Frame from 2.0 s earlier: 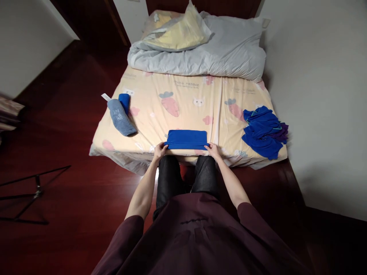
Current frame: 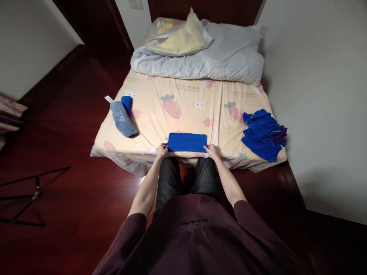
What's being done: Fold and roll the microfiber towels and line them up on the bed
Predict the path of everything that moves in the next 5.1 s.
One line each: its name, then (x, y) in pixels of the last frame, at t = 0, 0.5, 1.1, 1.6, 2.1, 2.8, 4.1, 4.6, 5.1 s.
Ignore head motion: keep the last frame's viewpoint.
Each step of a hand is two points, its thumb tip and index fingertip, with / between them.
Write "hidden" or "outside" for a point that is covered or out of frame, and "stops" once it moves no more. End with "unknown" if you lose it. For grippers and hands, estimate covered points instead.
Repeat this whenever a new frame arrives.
left hand: (168, 146)/(168, 145) (171, 152)/(174, 142) (167, 152)/(173, 147) (169, 151)/(169, 148) (168, 148)/(167, 147) (166, 146)/(166, 147) (177, 144)/(177, 148) (176, 140)/(175, 143) (177, 135)/(176, 132)
right hand: (203, 146)/(206, 148) (204, 152)/(201, 146) (207, 151)/(201, 148) (206, 150)/(206, 147) (205, 147)/(206, 149) (204, 149)/(205, 151) (203, 149)/(206, 152) (204, 150)/(205, 152) (198, 152)/(197, 142)

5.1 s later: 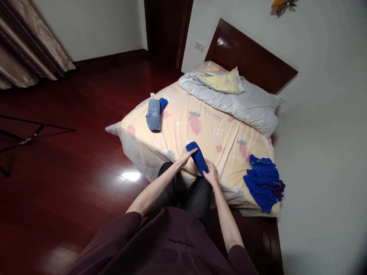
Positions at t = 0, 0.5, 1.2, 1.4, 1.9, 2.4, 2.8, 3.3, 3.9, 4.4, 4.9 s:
blue microfiber towel: (198, 158) (183, 139) (172, 122) (172, 120) stops
left hand: (198, 148)/(196, 146) (187, 131)/(185, 129) (169, 130)/(168, 123) (168, 129)/(168, 124) (166, 128)/(165, 123) (166, 129)/(165, 123) (166, 129)/(164, 122) (167, 128)/(162, 119) (169, 146)/(170, 141) (173, 181)/(175, 183) (172, 186)/(173, 187)
right hand: (204, 171)/(207, 161) (176, 142)/(183, 138) (168, 114)/(172, 111) (167, 114)/(171, 111) (166, 112)/(171, 108) (166, 112)/(171, 109) (164, 113)/(170, 108) (163, 118)/(174, 109) (169, 139)/(173, 132) (190, 178)/(190, 179) unknown

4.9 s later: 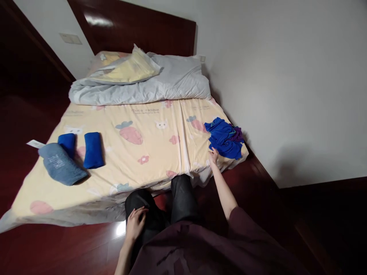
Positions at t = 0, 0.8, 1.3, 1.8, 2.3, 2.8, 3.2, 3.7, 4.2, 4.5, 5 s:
blue microfiber towel: (221, 136) (220, 134) (217, 134) (189, 165) (179, 179) (175, 181) (171, 187) (164, 203) (181, 188) (197, 186) (188, 183)
left hand: (146, 214)/(149, 213) (146, 211)/(148, 211) (145, 212)/(148, 211) (156, 207)/(158, 199) (167, 207)/(169, 206) (156, 210)/(160, 205) (153, 212)/(158, 207) (134, 210)/(136, 208) (146, 217)/(145, 210) (148, 220)/(154, 216) (115, 208)/(120, 203)

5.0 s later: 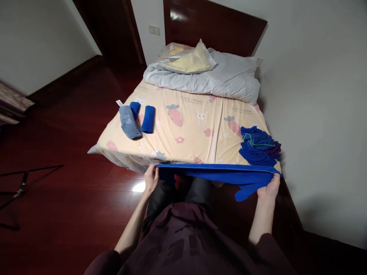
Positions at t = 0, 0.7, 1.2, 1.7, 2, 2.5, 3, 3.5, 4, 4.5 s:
blue microfiber towel: (217, 173) (200, 186) (191, 178) (191, 164) (192, 170) (202, 136) (198, 133) (195, 145) (195, 148) (192, 150)
left hand: (158, 167)/(161, 166) (132, 193)/(142, 189) (117, 174)/(119, 171) (116, 161)/(114, 157) (123, 157)/(122, 155) (146, 106)/(147, 110) (153, 133)/(152, 133) (151, 153)/(152, 154) (157, 136)/(158, 132) (153, 125)/(154, 121)
right hand: (273, 168)/(269, 164) (274, 173)/(268, 171) (266, 170)/(266, 168) (268, 172)/(268, 170) (268, 171)/(268, 170) (266, 127)/(266, 129) (249, 145)/(250, 144) (235, 161)/(235, 161) stops

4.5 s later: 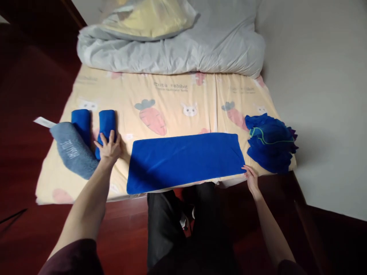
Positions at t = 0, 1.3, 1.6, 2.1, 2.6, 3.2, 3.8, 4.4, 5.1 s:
blue microfiber towel: (107, 130) (97, 132) stops
blue microfiber towel: (187, 160) (188, 159) (189, 159) (186, 160) (182, 152) stops
left hand: (120, 145)/(120, 136) (128, 192)/(126, 193) (128, 160)/(130, 157) (137, 144)/(136, 143) (132, 132)/(127, 131) (142, 152)/(135, 143) (170, 210)/(165, 199) (170, 212)/(165, 200) (184, 220)/(185, 212)
right hand: (247, 169)/(244, 167) (247, 164)/(244, 162) (244, 144)/(241, 140) (232, 136)/(233, 135) (233, 130)/(233, 128) (225, 147)/(227, 140) (214, 213)/(217, 199) (204, 212)/(209, 197) (204, 212)/(210, 197)

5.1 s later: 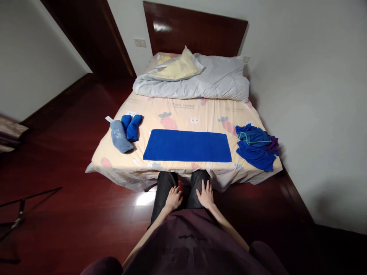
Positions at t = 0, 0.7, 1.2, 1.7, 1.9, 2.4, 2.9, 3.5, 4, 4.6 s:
blue microfiber towel: (188, 146) (188, 146) (188, 146) (188, 146) (188, 146) (188, 146) (186, 145) (187, 139) (180, 130) (186, 133)
left hand: (181, 197)/(182, 192) (182, 197)/(183, 193) (189, 186)/(190, 183) (190, 165)/(191, 163) (190, 163)/(190, 160) (190, 161)/(190, 158) (190, 162)/(190, 159) (181, 154)/(180, 158) (150, 120)/(149, 121) (153, 106)/(147, 104)
right hand: (198, 190)/(203, 181) (198, 190)/(203, 180) (198, 190)/(203, 180) (200, 183)/(200, 177) (200, 153)/(196, 150) (192, 132)/(191, 129) (192, 131)/(191, 132) (195, 117)/(194, 116) (207, 110)/(209, 108) (224, 121)/(226, 118)

